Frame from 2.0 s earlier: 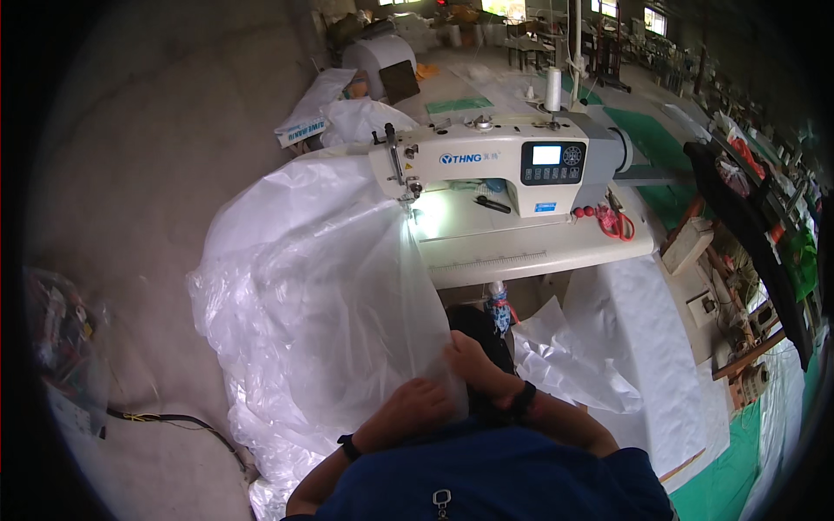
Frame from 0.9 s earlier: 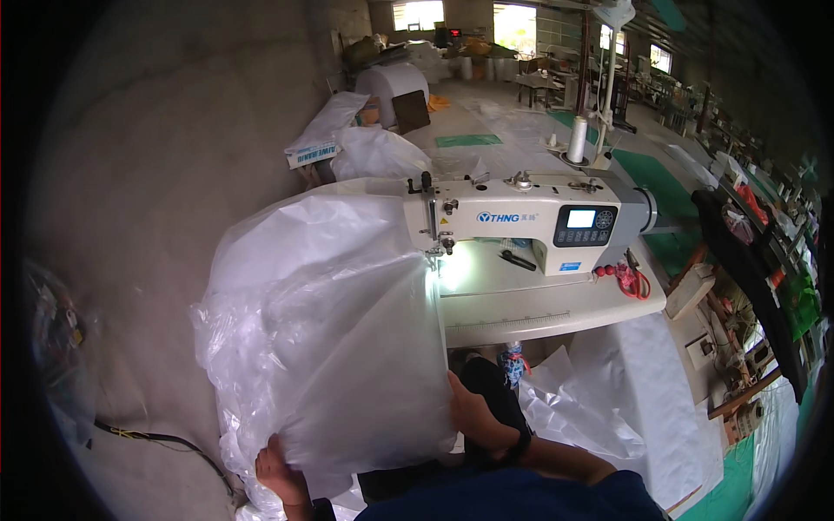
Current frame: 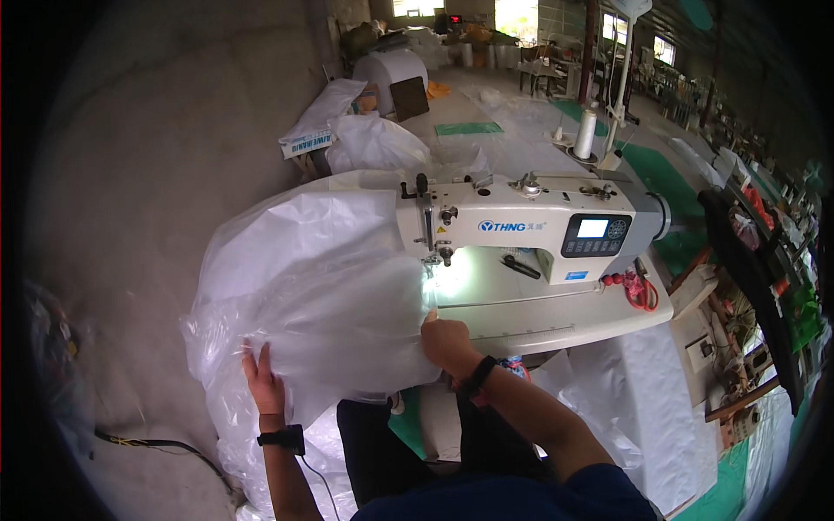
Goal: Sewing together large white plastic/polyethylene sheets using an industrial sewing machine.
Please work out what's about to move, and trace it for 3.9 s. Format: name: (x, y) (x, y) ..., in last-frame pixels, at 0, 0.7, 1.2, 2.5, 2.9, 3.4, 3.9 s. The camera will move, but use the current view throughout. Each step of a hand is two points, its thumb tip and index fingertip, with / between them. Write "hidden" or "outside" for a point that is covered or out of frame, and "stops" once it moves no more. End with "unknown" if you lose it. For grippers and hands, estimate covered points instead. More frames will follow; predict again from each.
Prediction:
large white translucent plastic sheet: (317, 319) (314, 308) (309, 326) (303, 307) (305, 307) (306, 315) (304, 305)
left hand: (267, 377)/(265, 347) (278, 332)/(284, 321) (413, 338)/(409, 331) (324, 315)/(323, 313) (414, 350)/(421, 334) (432, 360)/(439, 348) (345, 349)/(343, 321)
right hand: (432, 333)/(436, 310) (442, 323)/(443, 323) (431, 329)/(431, 331) (437, 332)/(439, 331) (439, 330)/(441, 332) (437, 327)/(443, 325) (433, 339)/(440, 317)

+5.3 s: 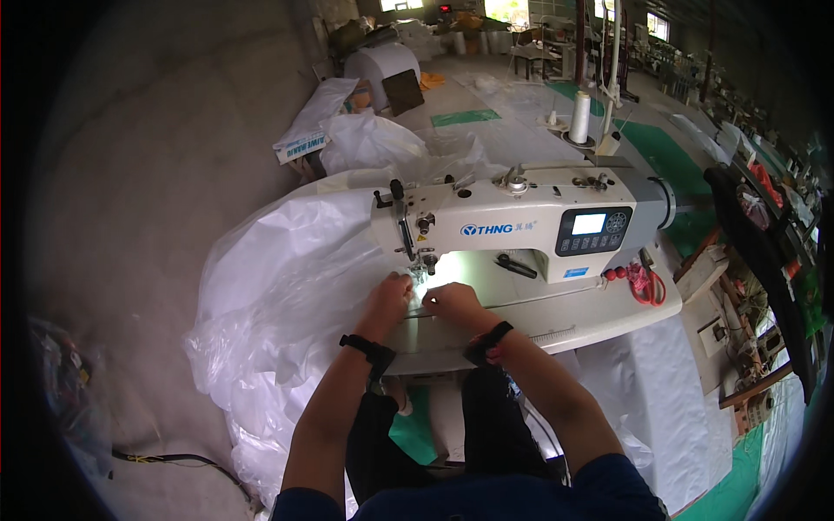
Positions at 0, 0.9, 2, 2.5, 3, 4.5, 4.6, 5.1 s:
large white translucent plastic sheet: (287, 319) (284, 323) (285, 323) (283, 322) (277, 348) (291, 371) (295, 375) (297, 381)
left hand: (411, 294)/(408, 295) (409, 294)/(408, 293) (409, 294)/(414, 286) (337, 329)/(328, 309) (343, 388)/(343, 385) (293, 368)/(291, 354) (380, 392)/(375, 389) (400, 413)/(395, 414)
right hand: (426, 305)/(427, 303) (424, 290)/(431, 294) (439, 300)/(438, 297) (412, 381)/(402, 372) (383, 401)/(372, 408) (415, 416)/(413, 416) (398, 431)/(402, 423) (411, 401)/(412, 410)

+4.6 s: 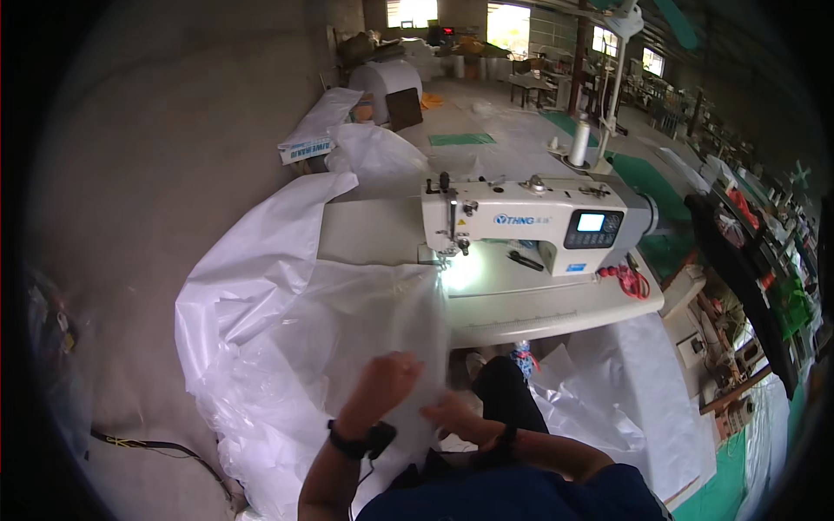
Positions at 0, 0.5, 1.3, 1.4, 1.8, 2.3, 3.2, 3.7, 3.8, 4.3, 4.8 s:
large white translucent plastic sheet: (319, 352) (324, 355) (327, 349) (324, 349) (320, 350) (327, 338) (326, 333) (338, 344) (342, 344) (333, 351) (336, 350)
left hand: (413, 364)/(405, 363) (426, 387)/(420, 391) (422, 339)/(410, 340) (441, 355)/(430, 355) (440, 371)/(433, 371) (358, 344)/(343, 326) (363, 337)/(343, 317) (322, 312)/(307, 295) (323, 304)/(310, 288) (402, 357)/(382, 338) (429, 390)/(431, 385)
right hand: (422, 407)/(422, 402) (435, 378)/(432, 390) (455, 345)/(452, 351) (450, 343)/(450, 349) (452, 339)/(457, 324) (448, 324)/(452, 306) (437, 376)/(432, 387) (462, 400)/(452, 403) (476, 443)/(473, 450) (456, 369)/(457, 373) (453, 370)/(447, 376)

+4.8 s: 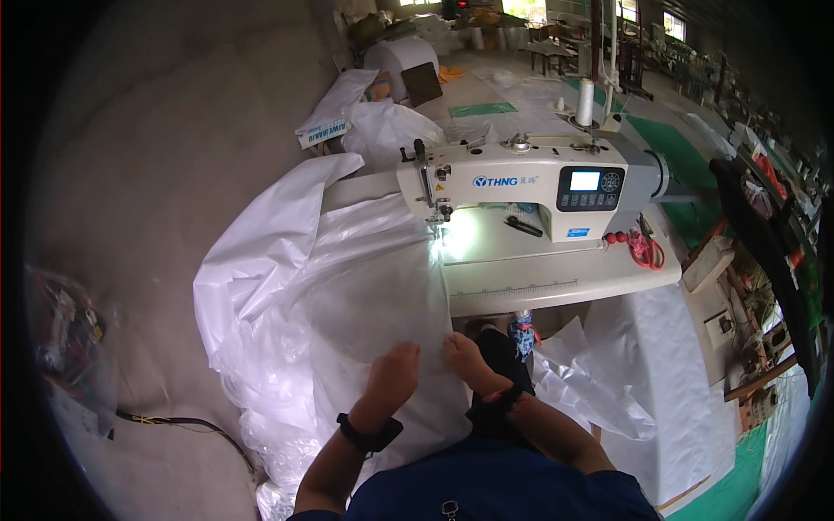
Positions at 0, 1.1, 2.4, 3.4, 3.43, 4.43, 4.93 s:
large white translucent plastic sheet: (326, 319) (326, 312) (333, 298) (325, 306) (324, 306) (325, 297) (323, 287)
left hand: (413, 359)/(415, 355) (377, 353)/(374, 353) (321, 306)/(308, 290) (395, 338)/(386, 335) (400, 342)/(391, 340) (342, 311)/(329, 295) (342, 277)/(333, 263)
right hand: (446, 341)/(441, 346) (445, 327)/(449, 300) (444, 381)/(439, 384) (439, 334)/(437, 342) (439, 333)/(436, 342) (440, 307)/(443, 284) (438, 267)/(444, 251)

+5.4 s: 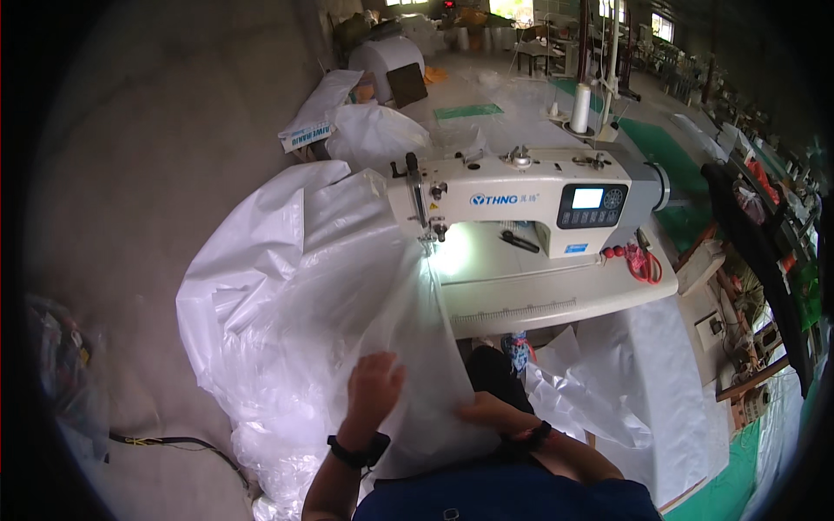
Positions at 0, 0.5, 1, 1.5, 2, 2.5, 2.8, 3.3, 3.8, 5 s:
large white translucent plastic sheet: (323, 323) (329, 341) (329, 349) (318, 335) (309, 321) (300, 307) (300, 300) (303, 310) stops
left hand: (397, 366)/(390, 357) (430, 399)/(424, 399) (475, 446)/(476, 439) (411, 435)/(425, 419) (239, 415)/(247, 393) (217, 343)/(220, 340) (231, 334)/(238, 338) (398, 337)/(382, 323) (434, 344)/(424, 340) (390, 331)/(381, 305)
right hand: (456, 410)/(450, 410) (459, 392)/(453, 392) (467, 390)/(459, 376) (451, 399)/(446, 374) (445, 353)/(444, 328) (433, 301)/(436, 290) (430, 288)/(434, 276) (444, 319)/(437, 321) (449, 318)/(437, 321) (446, 351)/(448, 353)

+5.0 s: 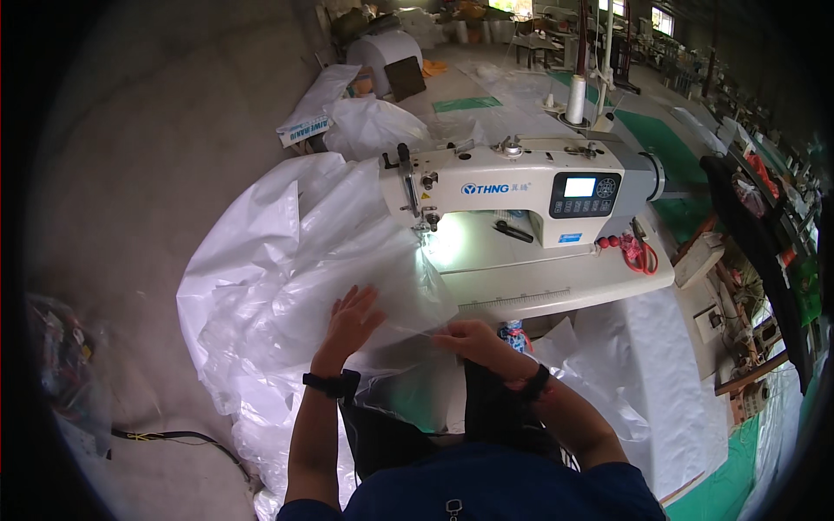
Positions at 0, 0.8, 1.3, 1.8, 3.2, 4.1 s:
large white translucent plastic sheet: (302, 297) (300, 291) (302, 291) (300, 286) (288, 278) (289, 277)
left hand: (384, 319)/(375, 293) (428, 318)/(428, 310) (420, 340)/(420, 322) (288, 333)/(293, 314) (413, 273)/(408, 276) (418, 270)/(419, 266)
right hand: (439, 339)/(441, 341) (444, 294)/(436, 298) (451, 302)/(452, 298) (437, 324)/(438, 299) (436, 279)/(431, 272) (430, 271)/(429, 269)

